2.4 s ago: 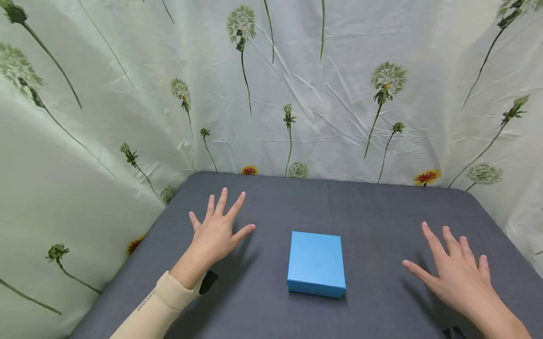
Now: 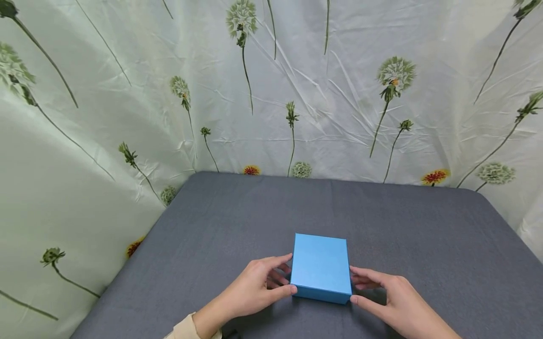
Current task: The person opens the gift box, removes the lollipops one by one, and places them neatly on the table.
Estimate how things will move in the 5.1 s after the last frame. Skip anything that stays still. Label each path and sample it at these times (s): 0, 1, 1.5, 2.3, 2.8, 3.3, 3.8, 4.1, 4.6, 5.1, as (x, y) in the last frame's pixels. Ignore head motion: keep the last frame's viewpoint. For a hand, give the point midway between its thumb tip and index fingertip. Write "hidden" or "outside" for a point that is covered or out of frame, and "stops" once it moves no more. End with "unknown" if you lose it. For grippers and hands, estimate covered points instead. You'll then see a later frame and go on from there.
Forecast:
blue square gift box lid: (321, 265) (324, 260) (324, 259) (324, 252) (311, 243) (285, 235) (264, 236) (251, 238) (234, 240) (229, 238)
left hand: (293, 273) (296, 272) (297, 270) (296, 263) (280, 254) (257, 244) (236, 244) (223, 243) (207, 247) (201, 247)
right hand: (348, 286) (349, 281) (350, 280) (351, 272) (338, 264) (311, 256) (291, 258) (279, 261) (263, 263) (255, 266)

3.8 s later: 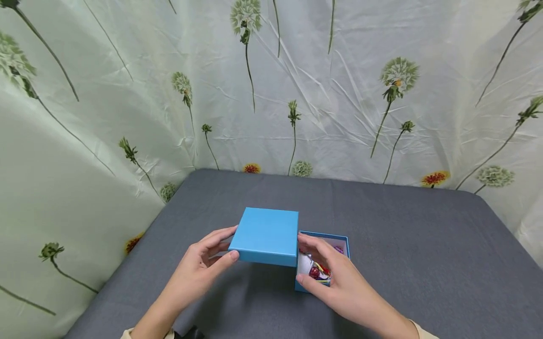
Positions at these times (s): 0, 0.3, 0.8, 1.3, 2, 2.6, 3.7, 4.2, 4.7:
blue square gift box lid: (266, 234) (253, 237) (234, 238) (229, 236) (230, 238) (229, 249) (227, 259) stops
left hand: (238, 242) (224, 241) (208, 244) (202, 244) (201, 247) (203, 260) (201, 270) (201, 270) (200, 265)
right hand: (293, 257) (281, 259) (264, 261) (256, 264) (248, 262) (246, 270) (244, 278) stops

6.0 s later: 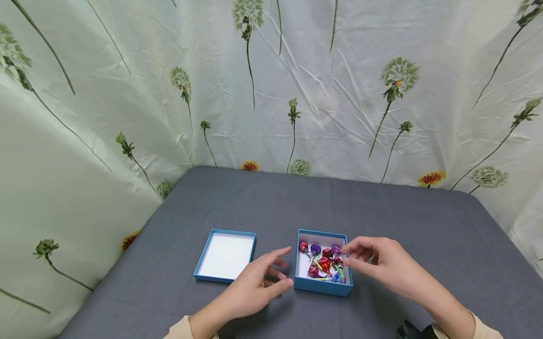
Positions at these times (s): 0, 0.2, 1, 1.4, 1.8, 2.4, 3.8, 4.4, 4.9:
red lollipop with green stick: (338, 263) (338, 263) (338, 263) (338, 263) (338, 264) (340, 262) (337, 244) (340, 240) (350, 233)
right hand: (340, 262) (342, 268) (342, 281) (341, 281) (342, 277) (349, 269) (356, 246) (359, 242) (371, 235)

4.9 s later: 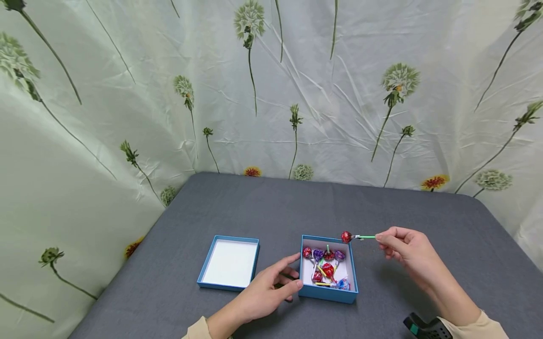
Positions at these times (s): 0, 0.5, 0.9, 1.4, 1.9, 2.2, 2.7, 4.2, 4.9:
red lollipop with green stick: (354, 237) (364, 232) (372, 234) (378, 239) (375, 245) (374, 248) (373, 250) (372, 260) (372, 260)
right hand: (374, 240) (385, 235) (391, 238) (395, 247) (389, 266) (384, 271) (381, 275) (378, 263) (371, 248)

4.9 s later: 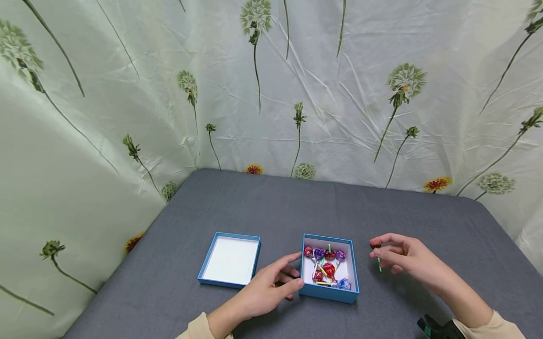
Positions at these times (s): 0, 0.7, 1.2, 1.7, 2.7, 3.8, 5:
dark red lollipop with green stick: (330, 254) (330, 254) (330, 254) (330, 254) (330, 254) (329, 247) (338, 240)
right hand: (373, 249) (357, 245) (343, 242) (330, 242) (325, 249) (337, 247) (354, 247)

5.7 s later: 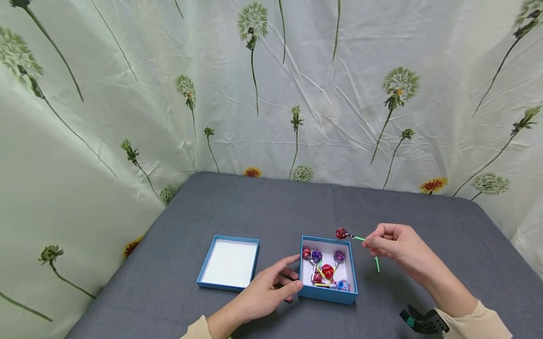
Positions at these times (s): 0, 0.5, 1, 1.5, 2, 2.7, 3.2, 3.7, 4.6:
dark red lollipop with green stick: (349, 235) (365, 233) (380, 233) (389, 237) (390, 248) (388, 253) (388, 254) (388, 255) (386, 250)
right hand: (365, 245) (379, 242) (395, 245) (401, 249) (401, 258) (396, 275) (395, 277) (394, 276) (382, 262)

